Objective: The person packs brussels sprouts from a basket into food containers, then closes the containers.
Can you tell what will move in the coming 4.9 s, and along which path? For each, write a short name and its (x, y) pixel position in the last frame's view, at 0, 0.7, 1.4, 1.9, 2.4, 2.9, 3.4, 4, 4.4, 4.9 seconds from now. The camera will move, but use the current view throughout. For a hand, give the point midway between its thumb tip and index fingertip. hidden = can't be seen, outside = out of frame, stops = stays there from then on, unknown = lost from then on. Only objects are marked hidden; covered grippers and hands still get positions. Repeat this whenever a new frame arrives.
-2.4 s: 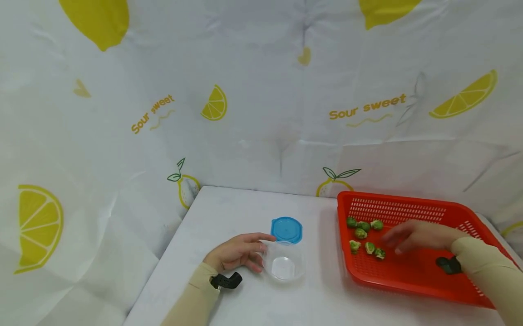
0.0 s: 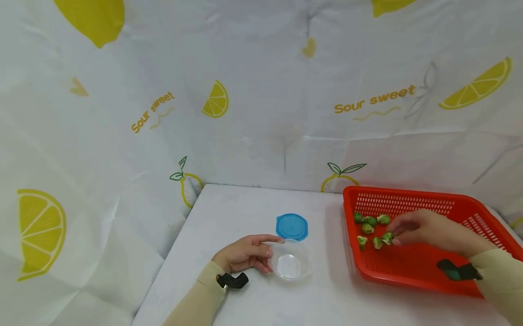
dark green brussels sprout: (388, 238) (322, 239) (284, 252) (282, 257) (281, 262) (280, 268) stops
right hand: (398, 237) (332, 240) (293, 253) (290, 259) (288, 260) (292, 255) (344, 226) (400, 215) (399, 219) (395, 220)

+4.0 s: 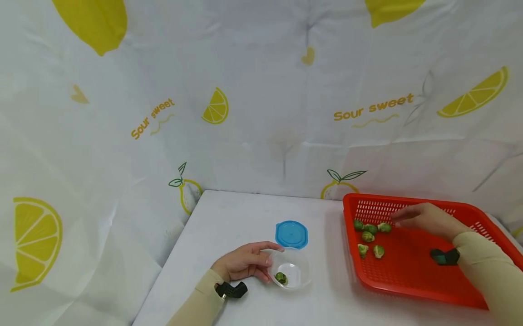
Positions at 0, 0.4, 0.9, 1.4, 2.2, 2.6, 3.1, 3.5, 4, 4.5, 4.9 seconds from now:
light green brussels sprout: (384, 227) (384, 227) (383, 227) (382, 227) (386, 227) (393, 224) (374, 227) (335, 231) (297, 242) (287, 251) (285, 254)
right hand: (400, 221) (399, 226) (396, 227) (394, 227) (397, 227) (403, 225) (383, 228) (345, 232) (306, 243) (295, 252) (294, 255)

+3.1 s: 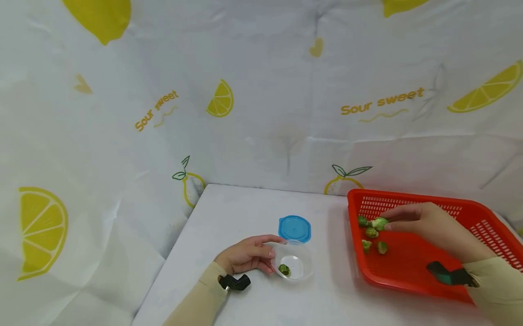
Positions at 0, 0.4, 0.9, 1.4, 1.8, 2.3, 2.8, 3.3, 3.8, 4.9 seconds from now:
light green brussels sprout: (380, 224) (341, 227) (301, 237) (291, 246) (289, 250) (289, 250) (287, 252) (286, 255) (293, 258) (293, 258)
right hand: (389, 225) (350, 228) (310, 238) (299, 247) (298, 250) (297, 251) (295, 253) (295, 253) (295, 249) (386, 231)

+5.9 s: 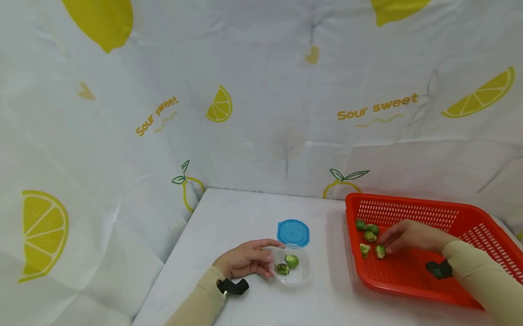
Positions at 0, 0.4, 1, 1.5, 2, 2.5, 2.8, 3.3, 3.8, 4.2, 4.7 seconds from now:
brussels sprout with pale stem: (381, 252) (380, 251) (380, 252) (383, 245) (388, 244) (382, 241) (370, 237) (332, 242) (296, 254) (291, 261) (289, 265)
right hand: (390, 247) (389, 248) (386, 249) (388, 243) (396, 242) (390, 239) (379, 237) (339, 243) (304, 254) (298, 261) (294, 266)

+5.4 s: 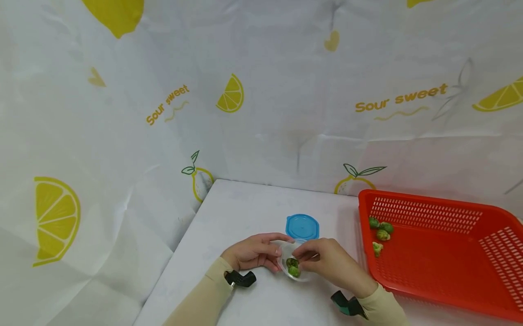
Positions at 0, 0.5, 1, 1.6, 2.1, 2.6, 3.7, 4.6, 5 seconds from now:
green brussels sprout: (386, 227) (386, 227) (386, 227) (386, 227) (386, 227) (387, 227) (387, 228) (405, 226) (399, 228)
right hand: (302, 264) (329, 249) (389, 219) (403, 222) (399, 224) (395, 226) (394, 227) (415, 227) (407, 231)

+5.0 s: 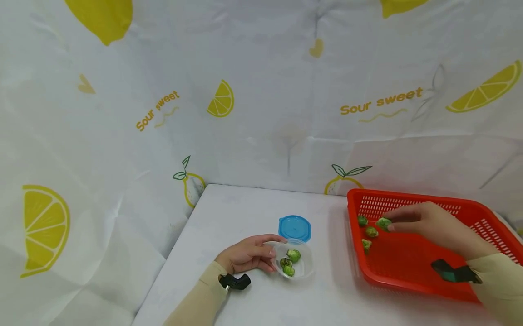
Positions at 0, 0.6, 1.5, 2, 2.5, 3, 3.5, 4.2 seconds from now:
green brussels sprout: (384, 224) (333, 232) (296, 251) (295, 254) (295, 255) (295, 256) (299, 271) (299, 271)
right hand: (392, 226) (343, 233) (304, 251) (303, 257) (303, 258) (304, 259) (315, 253) (376, 222)

